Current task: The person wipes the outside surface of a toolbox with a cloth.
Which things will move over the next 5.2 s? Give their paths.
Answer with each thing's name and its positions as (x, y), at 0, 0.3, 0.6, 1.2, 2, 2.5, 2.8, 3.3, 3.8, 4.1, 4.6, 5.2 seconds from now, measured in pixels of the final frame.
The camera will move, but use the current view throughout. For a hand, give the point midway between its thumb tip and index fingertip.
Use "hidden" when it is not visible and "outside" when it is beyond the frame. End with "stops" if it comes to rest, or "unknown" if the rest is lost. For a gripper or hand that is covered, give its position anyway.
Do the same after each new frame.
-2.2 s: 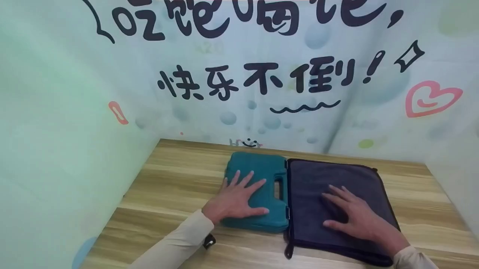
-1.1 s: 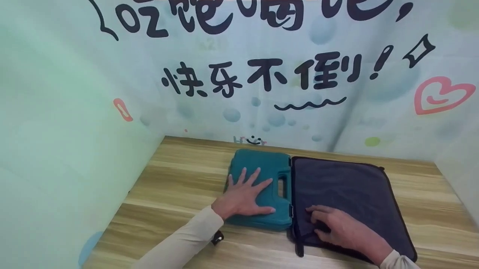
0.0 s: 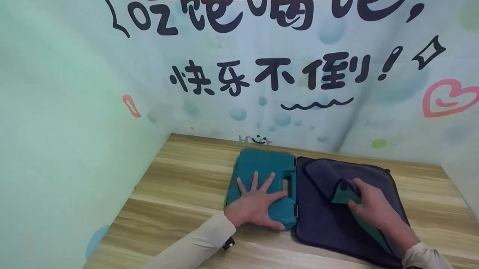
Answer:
gray and green cloth: (353, 193) (359, 191) (366, 185) (362, 174) (349, 197) (348, 183) (326, 183) (320, 178) (320, 180) (320, 180) (318, 180) (321, 184)
right hand: (345, 189) (354, 177) (365, 164) (362, 156) (320, 203) (333, 159) (302, 146) (280, 160) (283, 163) (283, 162) (282, 162) (286, 176)

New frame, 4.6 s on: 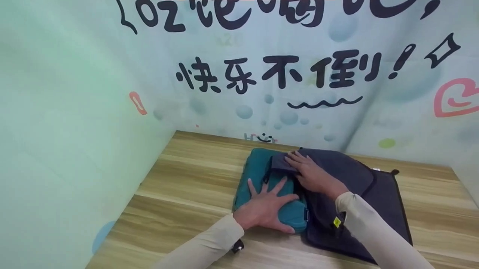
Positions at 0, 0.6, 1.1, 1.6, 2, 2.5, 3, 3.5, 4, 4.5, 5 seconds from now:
gray and green cloth: (325, 179) (327, 184) (322, 188) (321, 202) (322, 203) (325, 191) (328, 190) (326, 195) (322, 202) (316, 211) (316, 196)
left hand: (295, 206) (284, 198) (269, 197) stops
right hand: (288, 161) (292, 175) (291, 189) (300, 217) (306, 218) (303, 178) (305, 171) (305, 181) (303, 207) (286, 219) (286, 191)

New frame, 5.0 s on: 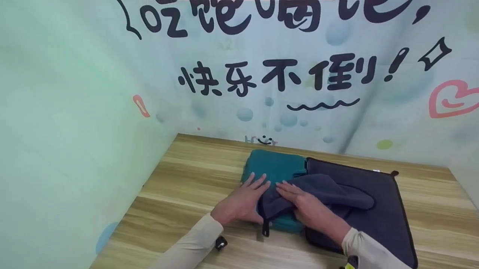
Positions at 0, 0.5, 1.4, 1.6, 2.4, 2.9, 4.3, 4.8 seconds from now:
gray and green cloth: (316, 196) (317, 184) (317, 178) (319, 177) (317, 176) (314, 169) (306, 159) (306, 158)
right hand: (286, 192) (285, 162) (291, 151) (295, 152) (296, 147) (288, 148) (272, 147) (270, 146)

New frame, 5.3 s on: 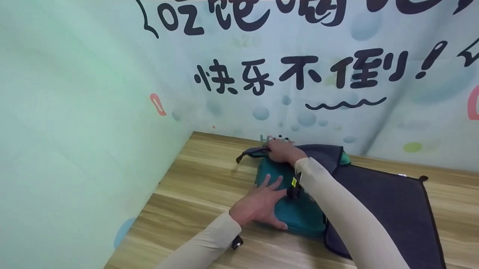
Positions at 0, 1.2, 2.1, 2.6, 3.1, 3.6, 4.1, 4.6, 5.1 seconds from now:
gray and green cloth: (305, 157) (289, 161) (286, 163) (288, 167) (290, 171) (289, 184) (288, 189) (289, 200) (290, 205)
left hand: (287, 203) (272, 197) (272, 211) (270, 210) (269, 209) (267, 161) (263, 160) (277, 152) (272, 149)
right hand: (264, 148) (253, 176) (254, 182) (254, 186) (253, 190) (256, 200) (261, 208) (264, 228) (269, 238)

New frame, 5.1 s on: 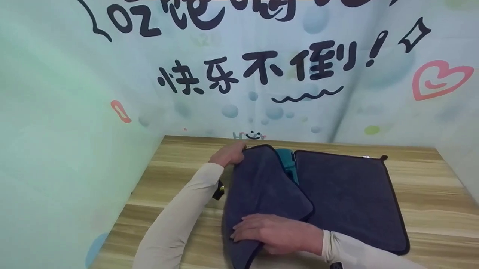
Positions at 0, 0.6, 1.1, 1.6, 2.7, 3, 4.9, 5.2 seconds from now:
gray and green cloth: (263, 198) (265, 198) (266, 196) (283, 198) (303, 185) (303, 169) (310, 181) (312, 190)
dark gray cloth with black trim: (347, 197) (347, 197) (347, 197) (347, 197) (347, 197) (347, 197) (366, 210) (367, 213)
right hand: (246, 233) (245, 231) (241, 231) (276, 233) (303, 198) (293, 165) (306, 189) (307, 202)

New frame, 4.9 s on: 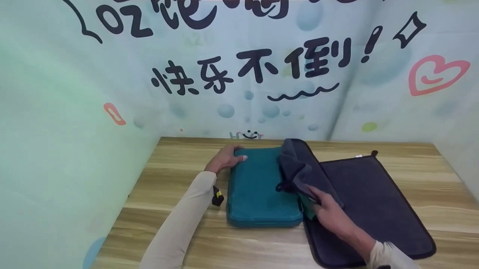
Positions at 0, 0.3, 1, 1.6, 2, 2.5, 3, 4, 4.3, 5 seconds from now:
gray and green cloth: (308, 179) (310, 189) (314, 209) (322, 198) (317, 188) (316, 188) (298, 208) (265, 221) (268, 220) (310, 207)
dark gray cloth with black trim: (364, 207) (365, 210) (365, 217) stops
right hand: (304, 188) (306, 201) (312, 225) (322, 194) (320, 176) (315, 179) (303, 219) (233, 236) (252, 238) (323, 210)

